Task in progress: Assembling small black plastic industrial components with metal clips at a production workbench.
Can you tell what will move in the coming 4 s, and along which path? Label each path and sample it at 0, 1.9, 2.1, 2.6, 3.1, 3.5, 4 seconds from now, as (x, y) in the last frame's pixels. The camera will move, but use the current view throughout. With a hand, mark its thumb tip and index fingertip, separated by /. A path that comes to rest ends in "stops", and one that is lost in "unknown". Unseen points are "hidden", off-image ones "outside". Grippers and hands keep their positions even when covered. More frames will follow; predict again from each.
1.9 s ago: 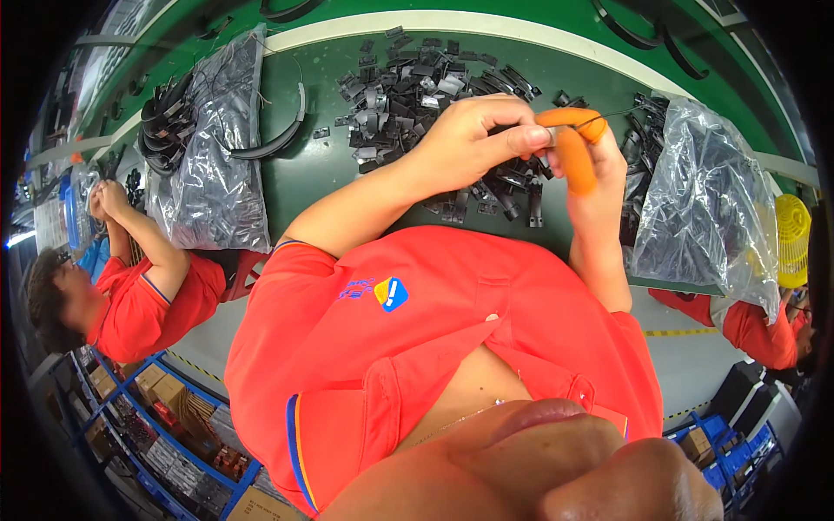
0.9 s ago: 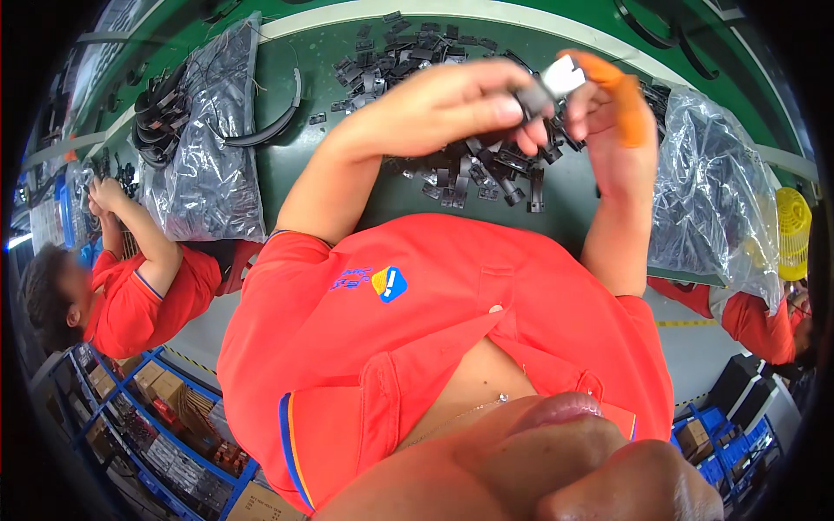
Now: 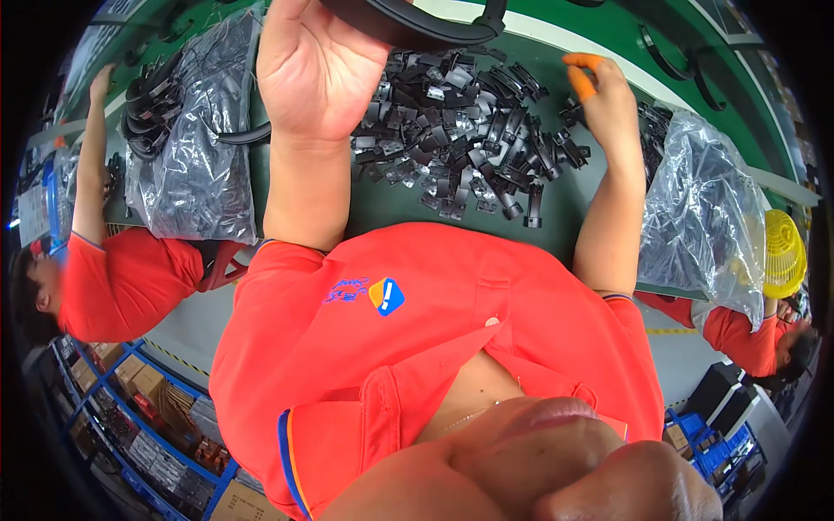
black headband with metal ends: (410, 26) (541, 98) (543, 121) (556, 123) (551, 132) (548, 130) (550, 138)
small black plastic cover: (573, 112) (561, 59) (575, 85) (570, 96) (575, 103) (571, 110) (555, 117)
left hand: outside (547, 118)/(558, 78) (549, 136)/(559, 101) (551, 136)/(563, 118) (558, 142)/(564, 123) (557, 147)/(560, 125) (538, 107)/(563, 127)
right hand: (575, 70)/(571, 57) (581, 106)/(581, 73) (571, 101)/(557, 71) (565, 116)/(557, 82) (583, 120)/(553, 104) (576, 125)/(549, 106) (525, 142)/(544, 101)

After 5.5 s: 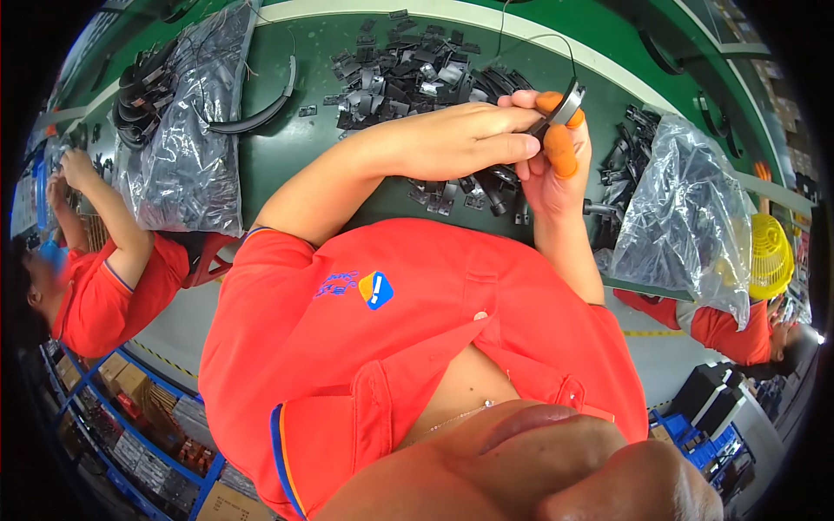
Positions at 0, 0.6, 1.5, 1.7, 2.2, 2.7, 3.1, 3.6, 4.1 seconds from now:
black headband with metal ends: (537, 129) (587, 59) (700, 96) stops
black headband with metal ends: hidden hidden hidden hidden (444, 47) (498, 135) (497, 144) stops
small black plastic cover: (566, 104) (611, 58) hidden hidden hidden hidden hidden hidden hidden
small black plastic cover: hidden hidden (564, 111) (567, 116) (627, 95) (552, 103) (553, 106) (558, 110) (556, 112)
left hand: (537, 152)/(541, 149) (523, 139)/(542, 86) outside outside outside (506, 74)/(536, 83) (518, 80)/(542, 94) (513, 83)/(534, 106) (518, 94)/(535, 105)
right hand: (562, 129)/(538, 97) (589, 70)/(579, 53) (590, 119)/(591, 103) (574, 120)/(575, 98) (637, 113)/(636, 91) (586, 109)/(577, 87) (569, 111)/(574, 83) (606, 111)/(586, 84) (598, 108)/(579, 96)

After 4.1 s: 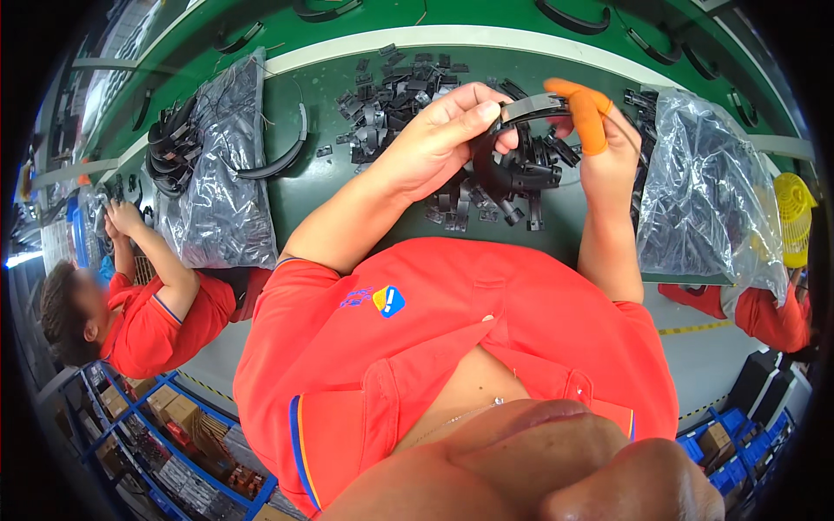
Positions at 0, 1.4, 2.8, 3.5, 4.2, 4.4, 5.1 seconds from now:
black headband with metal ends: (485, 156) (494, 151) (416, 75) (481, 77) (495, 110) (499, 124) (496, 126)
small black plastic cover: (542, 115) (537, 139) hidden hidden hidden hidden hidden
small black plastic cover: hidden hidden (506, 70) (541, 81) (519, 66) (535, 75) (530, 96)
left hand: (493, 106)/(515, 113) (515, 166)/(531, 148) (387, 41)/(414, 14) (477, 89)/(486, 55) (508, 123)/(512, 87) (518, 136)/(518, 102) (507, 129)/(516, 119)
right hand: (576, 101)/(558, 93) (555, 115)/(538, 109) (505, 66)/(505, 56) (545, 76)/(537, 61) (540, 95)/(537, 59) (522, 101)/(506, 75) (513, 115)/(502, 94)

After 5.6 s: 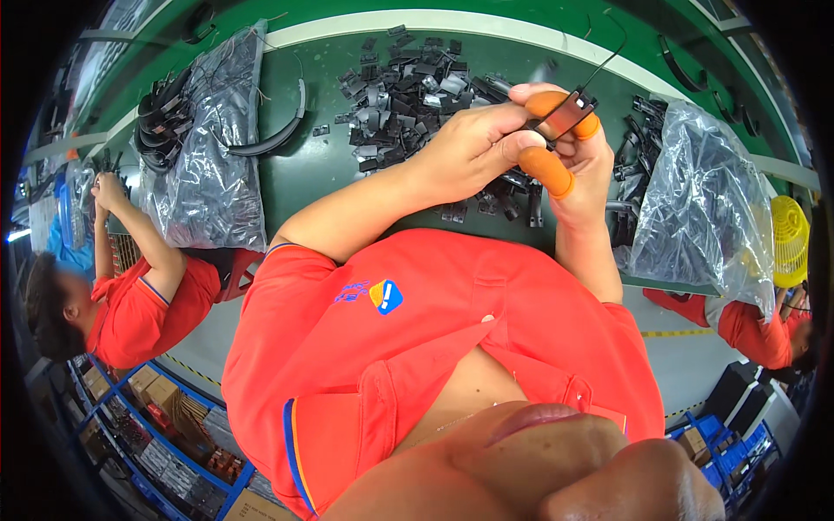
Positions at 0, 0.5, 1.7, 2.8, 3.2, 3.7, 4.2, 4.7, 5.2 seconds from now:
black headband with metal ends: (532, 128) (525, 132) (561, 140) (563, 161) (539, 124) (539, 132) (525, 120) outside outside
small black plastic cover: (568, 115) (564, 115) (605, 126) (631, 162) (623, 164) (592, 146) (576, 160) hidden hidden
left hand: (530, 135)/(540, 131) (535, 144)/(529, 139) (560, 155)/(555, 153) (548, 185)/(550, 177) (589, 225)/(603, 161) (575, 206)/(584, 143) (536, 204)/(567, 157) outside outside
right hand: (520, 152)/(530, 93) (514, 169)/(521, 100) (555, 173)/(559, 111) (576, 209)/(571, 140) (548, 175)/(555, 124) (532, 158)/(545, 122) (527, 171)/(539, 130) (613, 122)/(619, 100) (568, 111)/(587, 120)

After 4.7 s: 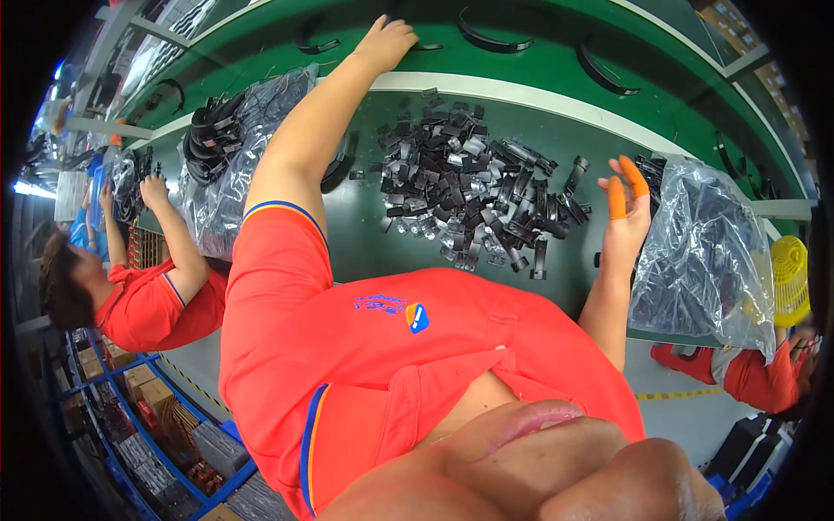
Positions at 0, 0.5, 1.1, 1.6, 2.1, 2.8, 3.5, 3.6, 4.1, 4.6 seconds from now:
black headband with metal ends: (407, 46) (505, 46) hidden hidden hidden hidden hidden hidden hidden hidden
black headband with metal ends: hidden hidden (470, 83) (507, 171) (510, 197) (508, 201) (522, 181) (527, 180) (526, 186) (523, 200)
small black plastic cover: (576, 173) (577, 169) (630, 158) (560, 171) (560, 169) (563, 173) (558, 176) (556, 179) (556, 180) (560, 193)
left hand: (407, 38)/(426, 28) (484, 18)/(462, 17) outside/(499, 8) (504, 130)/(534, 134) (523, 143)/(551, 145) (524, 154)/(541, 166) (524, 155)/(537, 170) (527, 159)/(539, 174) (533, 166)/(532, 186) (533, 212)/(548, 182)
right hand: (615, 181)/(622, 161) (579, 173)/(596, 182) (622, 164)/(628, 166) (576, 179)/(579, 159) (568, 171)/(571, 147) (599, 171)/(590, 154) (593, 177)/(557, 160) (592, 176)/(552, 161) (581, 181)/(549, 162) (578, 181)/(575, 170)

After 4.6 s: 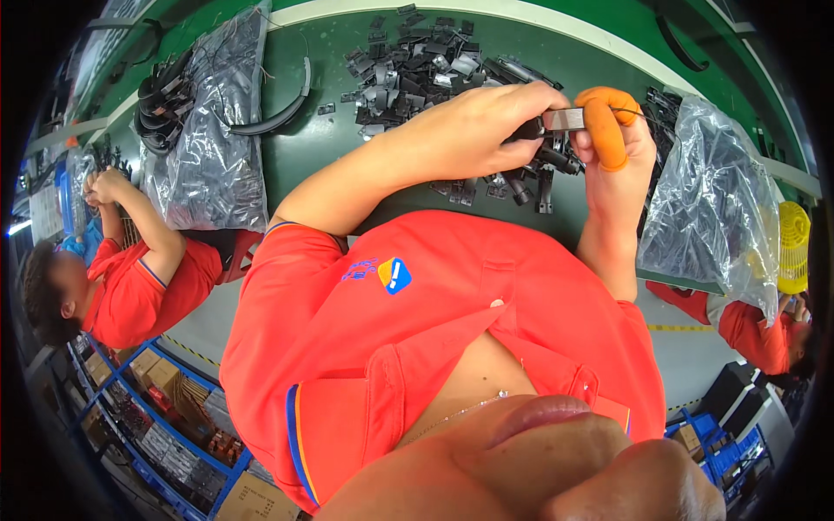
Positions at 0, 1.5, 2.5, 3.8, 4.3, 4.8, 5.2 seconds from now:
black headband with metal ends: (528, 129) (402, 24) (496, 60) (542, 94) (541, 103) (536, 106) (546, 128)
small black plastic cover: hidden hidden (538, 81) (556, 50) (577, 70) (571, 81) (579, 105)
left hand: (540, 143)/(558, 108) outside (494, 22)/(517, 9) (545, 112)/(555, 70) (555, 119)/(562, 93) (545, 114)/(552, 105) (555, 128)/(576, 122)
right hand: (594, 109)/(588, 96) (561, 62)/(563, 50) (524, 83)/(528, 66) (567, 102)/(578, 82) (558, 94)/(551, 65) (547, 104)/(539, 79) (537, 133)/(550, 84)

